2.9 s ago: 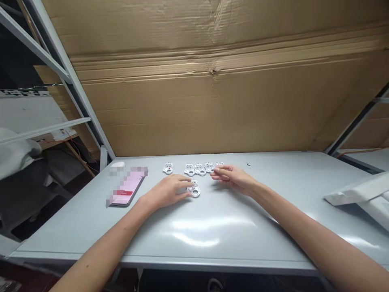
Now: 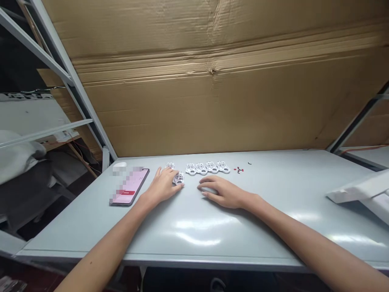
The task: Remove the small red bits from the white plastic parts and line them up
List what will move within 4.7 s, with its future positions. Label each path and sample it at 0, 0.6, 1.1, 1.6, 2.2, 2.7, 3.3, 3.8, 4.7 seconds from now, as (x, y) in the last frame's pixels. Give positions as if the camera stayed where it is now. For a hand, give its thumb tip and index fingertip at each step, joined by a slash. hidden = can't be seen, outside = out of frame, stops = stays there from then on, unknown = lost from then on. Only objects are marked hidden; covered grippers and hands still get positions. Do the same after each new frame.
white plastic ring part: (179, 178) (181, 171) (179, 170) stops
white plastic ring part: (191, 169) (191, 169) (191, 169) (191, 169) (190, 168) (195, 180) stops
small red bit: hidden hidden hidden hidden hidden hidden (232, 158) (211, 172) (206, 175)
left hand: (183, 184)/(180, 177) (189, 188)/(183, 179) (190, 184)/(185, 175) (187, 185)/(184, 173) (196, 189)/(196, 175) (197, 189)/(200, 188) (195, 186)/(198, 184) (195, 187)/(196, 179) (194, 189)/(197, 178)
right hand: (203, 194)/(197, 191) (203, 196)/(196, 190) (202, 197)/(196, 189) (203, 197)/(197, 189) (204, 194)/(198, 190) (237, 166)/(235, 168) (232, 158)/(231, 159) (212, 172)/(209, 171) (209, 175)/(207, 175)

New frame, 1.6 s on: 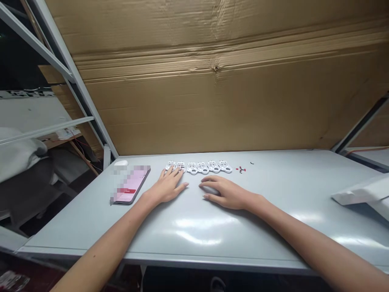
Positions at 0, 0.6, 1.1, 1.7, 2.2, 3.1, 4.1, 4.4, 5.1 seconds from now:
white plastic ring part: (193, 168) (192, 167) (196, 179) (196, 180) (196, 180) (196, 181) (207, 188) stops
small red bit: hidden hidden hidden (234, 157) (213, 171) (208, 174) (207, 180) (207, 182) hidden
left hand: (188, 184)/(186, 172) (198, 188)/(197, 174) (199, 188)/(201, 188) (197, 185)/(199, 184) (196, 186)/(198, 179) (196, 188)/(198, 177) (201, 195)/(207, 185) (201, 195)/(206, 183) (200, 194)/(205, 183)
right hand: (204, 197)/(198, 189) (206, 194)/(199, 189) (239, 166)/(237, 167) (235, 158)/(234, 159) (214, 171)/(211, 170) (211, 175)/(209, 174) (209, 179)/(207, 183) (208, 182)/(206, 187) (212, 184)/(208, 189)

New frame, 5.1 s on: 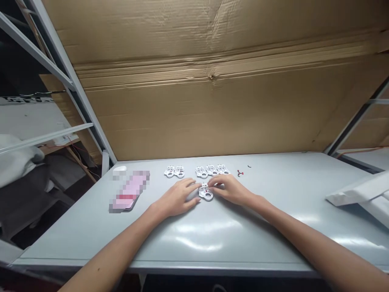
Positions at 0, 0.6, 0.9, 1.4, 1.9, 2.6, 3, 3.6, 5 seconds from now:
white plastic ring part: (205, 192) (191, 186) (190, 184) (191, 175) (189, 172) stops
white plastic ring part: (201, 172) (201, 172) (201, 172) (201, 172) (201, 172) (202, 189) stops
left hand: (200, 199)/(204, 187) (193, 192)/(191, 184) (196, 195)/(193, 195) (197, 198)/(197, 183) (196, 195)/(197, 182) (197, 198)/(203, 189) (198, 198)/(202, 194) stops
right hand: (212, 188)/(207, 193) (206, 189)/(204, 194) (210, 187)/(206, 190) (214, 182)/(210, 177) (204, 194)/(200, 179) (235, 166)/(231, 166) (240, 172)/(241, 176) (244, 169)/(242, 173) (242, 170)/(239, 174)

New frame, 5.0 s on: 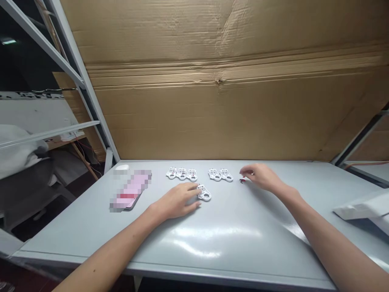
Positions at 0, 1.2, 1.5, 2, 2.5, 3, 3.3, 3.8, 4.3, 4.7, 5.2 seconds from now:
white plastic ring part: (204, 193) (204, 193) (205, 193) (204, 193) (209, 195) (208, 193) (208, 193) (207, 194) (206, 183) (204, 175) (202, 174)
small red bit: (243, 174) (212, 182) (212, 180) (210, 181) (209, 186) (208, 189) (207, 190) hidden hidden hidden hidden
left hand: (200, 204)/(203, 197) (201, 207)/(203, 197) (200, 205)/(203, 197) (201, 204)/(203, 198) (203, 207)/(209, 198) (204, 209)/(208, 202) (204, 210)/(209, 200) (205, 217)/(211, 202) (206, 211)/(207, 189) (208, 199)/(206, 182) (198, 196)/(202, 189)
right hand: (245, 176)/(242, 179) (213, 181)/(210, 182) (213, 179)/(214, 187) (212, 180)/(209, 180) (210, 184)/(211, 187) (211, 190)/(207, 195) (211, 192)/(205, 196) (214, 190)/(208, 194) (219, 194)/(216, 196) (218, 194)/(219, 197) (213, 194)/(210, 184)

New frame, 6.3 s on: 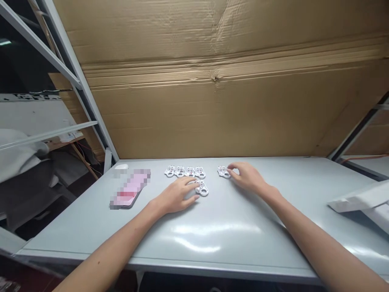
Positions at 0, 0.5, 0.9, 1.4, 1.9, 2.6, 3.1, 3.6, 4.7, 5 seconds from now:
small red bit: (240, 175) (239, 173) (239, 172) (230, 165) (211, 174) (210, 177) (213, 176) (209, 181) (205, 187) hidden
left hand: (198, 197)/(202, 187) (197, 198)/(203, 189) (198, 198)/(202, 189) (198, 198)/(203, 189) (198, 197)/(202, 192) (197, 196)/(202, 193) (198, 198)/(202, 196) (201, 204)/(207, 198) (196, 195)/(203, 193) (195, 193)/(201, 190)
right hand: (229, 171)/(226, 172) (239, 178)/(239, 180) (240, 174)/(241, 181) (228, 164)/(228, 168) (212, 173)/(211, 174) (212, 177)/(211, 176) (209, 179)/(211, 179) (210, 183)/(207, 185) (207, 188)/(201, 191) (206, 197)/(198, 183)

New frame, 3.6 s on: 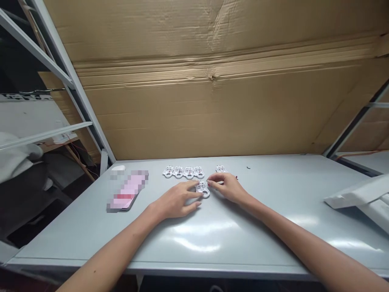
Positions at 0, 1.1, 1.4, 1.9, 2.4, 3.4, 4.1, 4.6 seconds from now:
white plastic ring part: (203, 189) (201, 190) (201, 189) (211, 180) (210, 176) (208, 170) stops
white plastic ring part: (221, 169) (221, 169) (221, 169) (221, 169) (221, 169) (221, 169) (223, 174) (207, 183)
left hand: (200, 204)/(206, 198) (195, 196)/(202, 193) (194, 193)/(200, 190) (195, 196)/(200, 192) (196, 198)/(199, 195) (198, 199)/(201, 197) (201, 202)/(200, 197) (197, 200)/(197, 195)
right hand: (209, 183)/(206, 185) (205, 188)/(200, 191) (205, 197)/(196, 184) (212, 186)/(207, 178) (209, 193)/(210, 191) (210, 185)/(206, 178) (222, 180)/(216, 172) (210, 188)/(204, 180)

